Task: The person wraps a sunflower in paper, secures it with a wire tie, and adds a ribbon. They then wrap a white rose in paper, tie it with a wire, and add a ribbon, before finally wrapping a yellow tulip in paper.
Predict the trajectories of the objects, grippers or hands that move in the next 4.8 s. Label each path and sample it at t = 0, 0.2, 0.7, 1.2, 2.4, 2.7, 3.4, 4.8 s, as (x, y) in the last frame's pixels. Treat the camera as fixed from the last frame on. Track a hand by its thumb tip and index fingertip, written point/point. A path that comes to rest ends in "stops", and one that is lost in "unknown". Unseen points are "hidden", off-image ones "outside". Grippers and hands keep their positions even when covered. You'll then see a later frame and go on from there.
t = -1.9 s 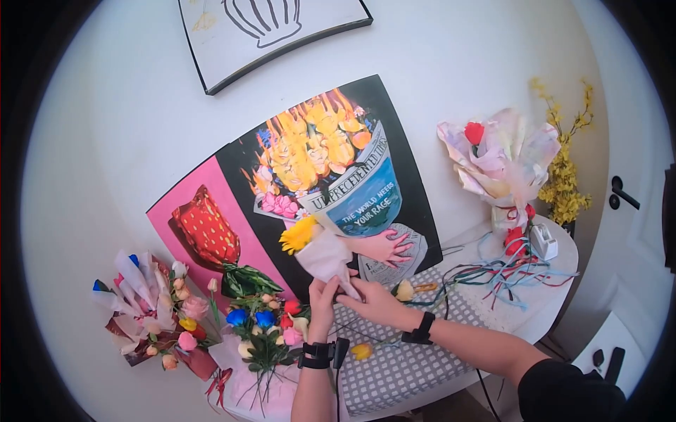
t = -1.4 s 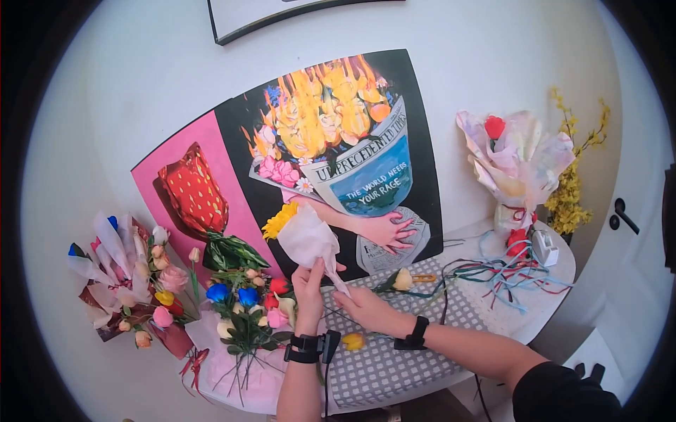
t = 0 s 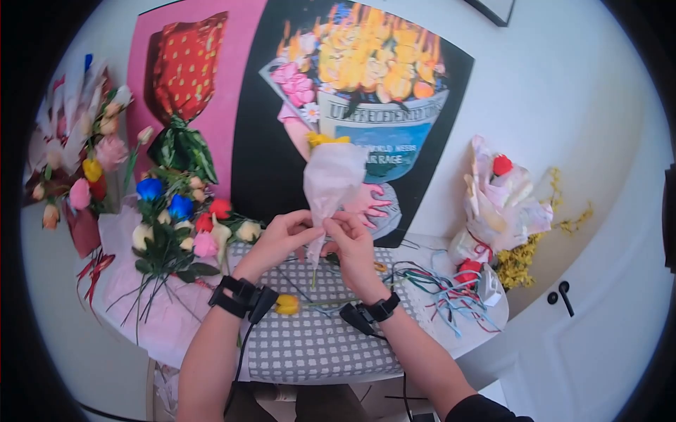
sunflower wrapped in pale pink paper: (331, 181) (347, 176) (338, 156) (340, 159) (375, 186) (360, 174) (339, 151) (378, 207)
thin brown ribbon: (393, 274) (393, 274) (393, 274) (393, 264) (327, 226) (322, 222) (319, 224) (325, 232)
left hand: (321, 230)/(324, 224) (325, 238)/(326, 241) (316, 219)/(321, 223) (318, 222)/(320, 224) (328, 229)/(330, 240) (311, 213)/(318, 230) (299, 203)/(310, 228) (322, 218)/(317, 225)
right hand: (331, 221)/(329, 214) (338, 215)/(340, 208) (402, 247)/(401, 243) (411, 239)/(413, 236) (339, 229)/(337, 220) (331, 234)/(334, 224) (339, 232)/(342, 231) (337, 242)/(337, 240)

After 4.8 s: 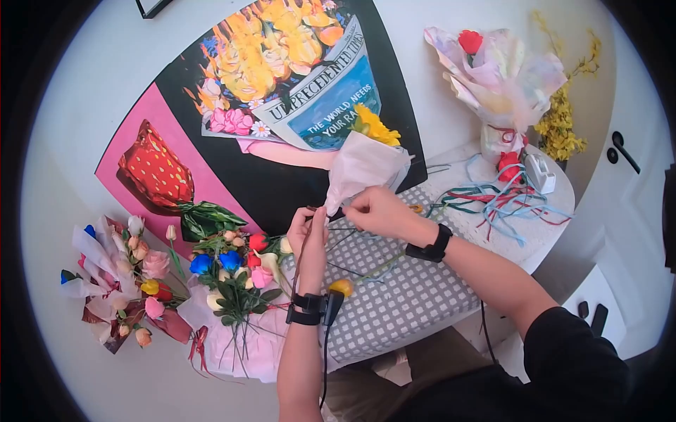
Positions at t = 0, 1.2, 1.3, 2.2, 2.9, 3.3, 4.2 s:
sunflower wrapped in pale pink paper: (364, 167) (315, 146) (307, 145) (317, 147) (269, 146) (314, 144) (337, 152)
thin brown ribbon: (334, 216) (319, 210) (314, 209) (313, 211) (313, 230) (314, 231) (321, 220)
left hand: (321, 208)/(320, 216) (298, 208)/(308, 212) (292, 208)/(302, 214) (283, 209)/(296, 215) (288, 207)/(303, 214) (296, 208)/(307, 213) (299, 208)/(312, 211)
right hand: (349, 217)/(352, 214) (342, 210)/(336, 217) (344, 208)/(339, 216) (353, 199)/(347, 210) (341, 222)/(353, 230) (339, 206)/(349, 189) (333, 226)/(335, 225)

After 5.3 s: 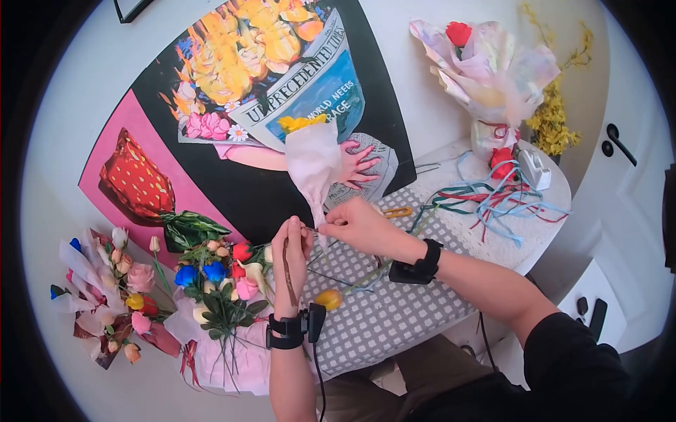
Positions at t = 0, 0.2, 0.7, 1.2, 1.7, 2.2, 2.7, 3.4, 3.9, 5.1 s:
sunflower wrapped in pale pink paper: (313, 161) (317, 159) (303, 160) (315, 158) (318, 158) (316, 156) (316, 156) (316, 156) (311, 159) (340, 160)
left hand: (290, 217)/(303, 234) (288, 217)/(303, 232) (282, 218)/(298, 232) (278, 219)/(293, 230) (281, 216)/(297, 225) (291, 217)/(301, 221) (286, 221)/(293, 221) (291, 222)/(286, 222) (297, 224)/(292, 227) (301, 220)/(285, 219)
right hand: (323, 228)/(331, 234) (322, 228)/(330, 233) (325, 224)/(328, 232) (328, 226)/(331, 235) (325, 224)/(319, 231) (325, 222)/(315, 226) (323, 221)/(316, 228) (323, 223)/(317, 227) (321, 230)/(320, 230) (316, 227)/(313, 226)

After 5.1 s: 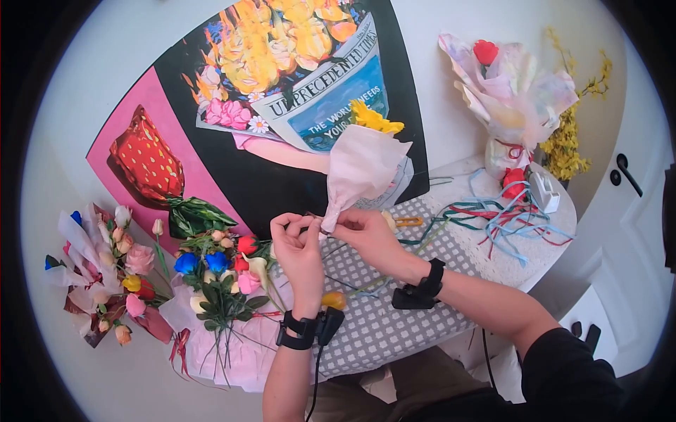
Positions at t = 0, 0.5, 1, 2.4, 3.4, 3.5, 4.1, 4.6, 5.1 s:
sunflower wrapped in pale pink paper: (361, 164) (360, 164) (366, 172) (369, 181) (357, 171) (360, 170) (310, 147) (353, 164) (346, 162)
left hand: (316, 219)/(300, 216) (315, 220)/(296, 217) (315, 221)/(301, 218) (311, 222)/(295, 220) (299, 219)/(285, 218) (303, 219)/(289, 218) (304, 225)/(310, 213) (316, 235)/(327, 220) (312, 231)/(320, 215)
right hand: (331, 228)/(327, 226) (327, 227)/(324, 234) (327, 226)/(322, 227) (331, 235)/(325, 238) (341, 222)/(335, 229) (342, 223)/(337, 233) (333, 219)/(326, 237) (338, 217)/(331, 232) (339, 221)/(337, 237)

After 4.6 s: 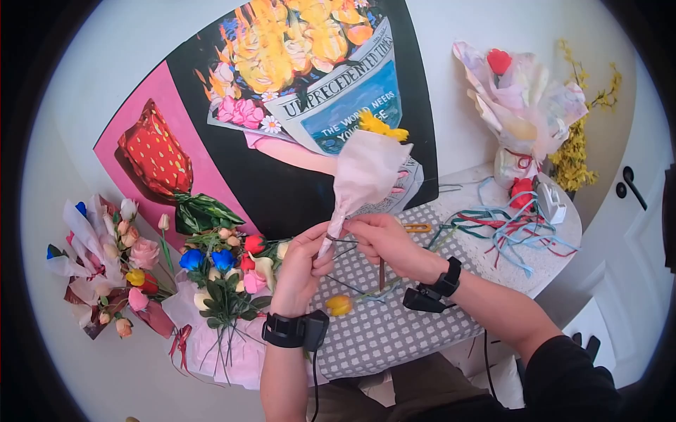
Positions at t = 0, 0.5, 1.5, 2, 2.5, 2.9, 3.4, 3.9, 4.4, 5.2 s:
sunflower wrapped in pale pink paper: (365, 169) (359, 166) (296, 162) (262, 261) (269, 241) (273, 238) (268, 240) (259, 238) (266, 211) (389, 191)
thin brown ribbon: (336, 239) (334, 238) (329, 228) (332, 232) (342, 237) (352, 231) (342, 231) (330, 227) (336, 240) (337, 242)
left hand: (326, 238)/(337, 223) (322, 233)/(330, 218) (320, 225)/(328, 223) (318, 229)/(318, 235) (331, 241)/(329, 244) (344, 245)/(345, 246) (338, 240)/(343, 239) (324, 236)/(323, 235) (326, 237)/(328, 230) (334, 233)/(339, 228)
right hand: (349, 221)/(341, 236) (350, 225)/(347, 241) (350, 220)/(341, 230) (350, 222)/(343, 233) (348, 223)/(344, 230) (348, 230)/(355, 224) (341, 236)/(349, 236) (336, 250)/(330, 237) (335, 252)/(329, 237) (337, 230)/(332, 235)

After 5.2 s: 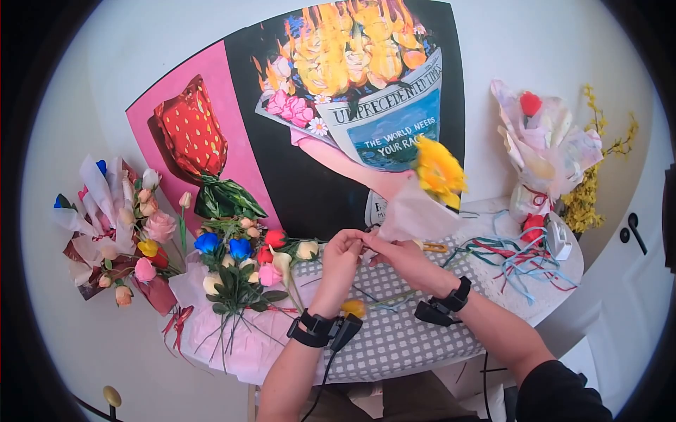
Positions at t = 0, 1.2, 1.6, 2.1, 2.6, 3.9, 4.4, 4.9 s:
sunflower wrapped in pale pink paper: (420, 208) (422, 206) (420, 203) (381, 175) (383, 180) (402, 186) (401, 185) (393, 178)
thin brown ribbon: (364, 248) (361, 243) (360, 240) (361, 238) (366, 243) (390, 251) (393, 252) (373, 238)
left hand: (362, 239)/(367, 235) (351, 235)/(350, 229) (348, 235)/(345, 228) (338, 227)/(334, 224) (347, 232)/(344, 229) (353, 230)/(355, 226) (360, 231)/(362, 222) (352, 232)/(355, 222)
right hand: (369, 235)/(362, 240) (371, 247)/(369, 243) (375, 244)/(369, 244) (378, 238)/(372, 244) (387, 225)/(373, 228) (388, 227)/(373, 223) (388, 227)/(372, 221) (385, 227)/(375, 226)

